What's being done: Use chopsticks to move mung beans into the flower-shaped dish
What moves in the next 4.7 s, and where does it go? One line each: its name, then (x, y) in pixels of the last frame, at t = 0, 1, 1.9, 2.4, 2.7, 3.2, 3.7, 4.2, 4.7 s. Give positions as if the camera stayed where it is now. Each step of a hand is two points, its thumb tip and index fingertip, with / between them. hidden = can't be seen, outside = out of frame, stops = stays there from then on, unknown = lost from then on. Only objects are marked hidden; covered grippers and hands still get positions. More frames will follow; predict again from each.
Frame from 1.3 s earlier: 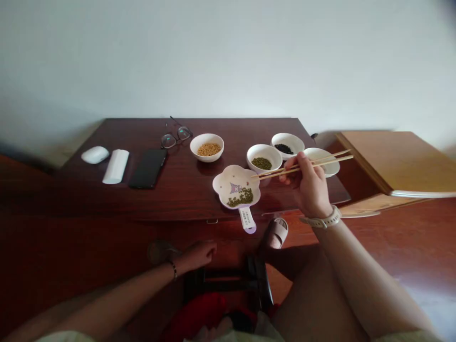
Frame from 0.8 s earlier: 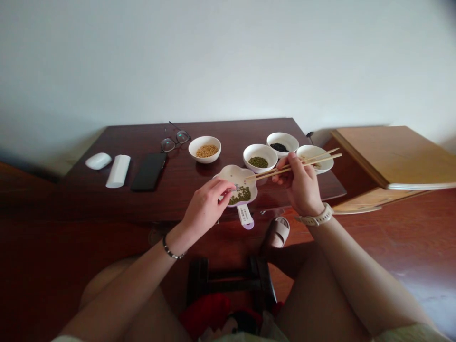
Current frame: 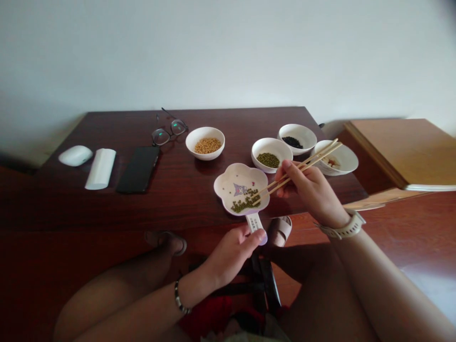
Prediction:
pair of wooden chopsticks: (298, 170) (301, 167) (328, 147) (315, 150) (293, 160) (292, 160) (291, 162) (301, 158) (293, 161)
left hand: (265, 228)/(261, 244) (261, 224)/(263, 245) (263, 218)/(265, 243) (262, 221)/(262, 245) stops
right hand: (285, 161)/(277, 182) (280, 163)/(276, 184) (332, 127)/(311, 150) (311, 135)/(297, 155) (279, 152)/(274, 174) (279, 151)/(273, 173) (278, 153)/(271, 174) (295, 143)/(287, 164) (285, 146)/(274, 167)

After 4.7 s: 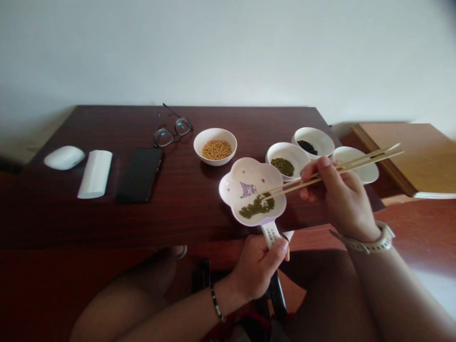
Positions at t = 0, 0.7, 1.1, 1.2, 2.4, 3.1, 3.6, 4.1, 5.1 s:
pair of wooden chopsticks: (329, 175) (328, 175) (328, 175) (329, 174) (332, 173) (336, 172) (326, 174) (321, 175) (316, 177)
right hand: (320, 158)/(303, 180) (315, 161)/(299, 182) (316, 160)/(303, 182) (318, 160)/(303, 181) (327, 156)/(313, 177) (325, 157)/(308, 178) (311, 162)/(297, 182) (309, 162)/(294, 183) (305, 163)/(292, 185)

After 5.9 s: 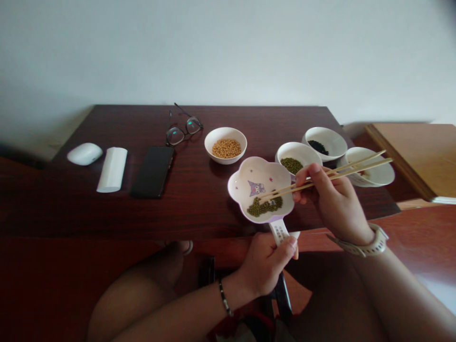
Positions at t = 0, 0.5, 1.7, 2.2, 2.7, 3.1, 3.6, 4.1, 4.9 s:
pair of wooden chopsticks: (323, 179) (331, 175) (329, 178) (327, 177) (325, 178) (323, 179) (372, 163) (371, 165) (311, 187)
left hand: (296, 238)/(293, 264) (293, 236)/(291, 262) (294, 236)/(292, 262) (293, 236)/(292, 263) (293, 237)/(292, 263) (293, 237)/(292, 264) (295, 241)/(292, 267) (295, 246)/(292, 271) (291, 248)/(288, 271)
right hand: (312, 165)/(298, 185) (324, 161)/(310, 180) (318, 163)/(304, 184) (315, 164)/(302, 185) (314, 165)/(300, 186) (315, 165)/(302, 187) (372, 143)/(358, 163) (367, 147)/(346, 167) (301, 174)/(292, 192)

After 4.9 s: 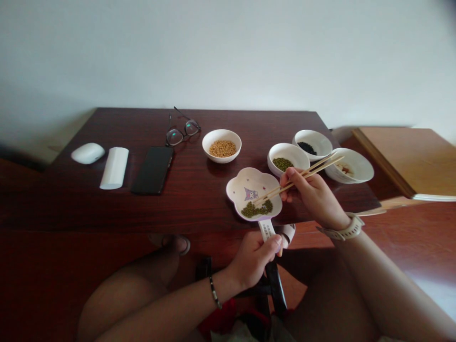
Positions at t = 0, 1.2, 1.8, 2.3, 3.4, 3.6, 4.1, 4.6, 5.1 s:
pair of wooden chopsticks: (298, 181) (300, 181) (298, 181) (298, 181) (298, 179) (299, 178) (299, 176) (307, 173) (355, 155)
left hand: (281, 236)/(279, 258) (180, 181)/(169, 169) (167, 172)/(156, 158) (168, 169)/(151, 157) (283, 257)/(279, 265) (287, 251)/(286, 258) (287, 237)/(285, 249) (285, 232)/(283, 243) (285, 231)/(282, 242)
right hand: (289, 169)/(282, 186) (292, 170)/(284, 188) (289, 170)/(282, 189) (288, 171)/(282, 189) (292, 166)/(286, 183) (293, 166)/(286, 182) (292, 164)/(287, 182) (304, 158)/(298, 175) (358, 140)/(346, 152)

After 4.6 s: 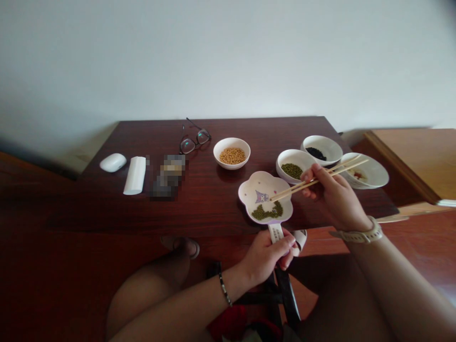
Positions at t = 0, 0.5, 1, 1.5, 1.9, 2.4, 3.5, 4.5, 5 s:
pair of wooden chopsticks: (318, 179) (367, 160) (318, 180) (307, 188) (311, 188) (311, 187) (312, 190) stops
right hand: (314, 164)/(309, 180) (369, 145)/(357, 158) (308, 171)/(299, 189) (294, 178)/(290, 195) (297, 178)/(291, 194) (298, 177)/(293, 195) (299, 179)/(291, 197) stops

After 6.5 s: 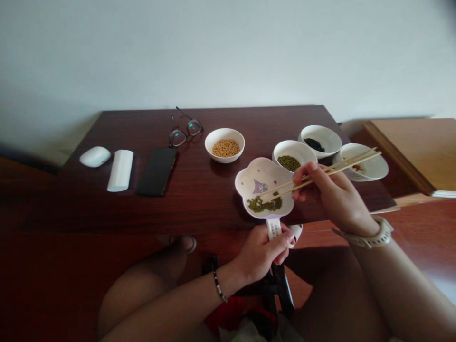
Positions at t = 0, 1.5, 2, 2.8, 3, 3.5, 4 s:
pair of wooden chopsticks: (319, 176) (312, 179) (313, 179) (359, 160) (325, 174) (318, 176) (319, 177)
right hand: (309, 163)/(296, 181) (299, 169)/(289, 186) (301, 167)/(291, 185) (350, 145)/(333, 162) (313, 162)/(301, 181) (305, 164)/(296, 183) (306, 164)/(295, 184)

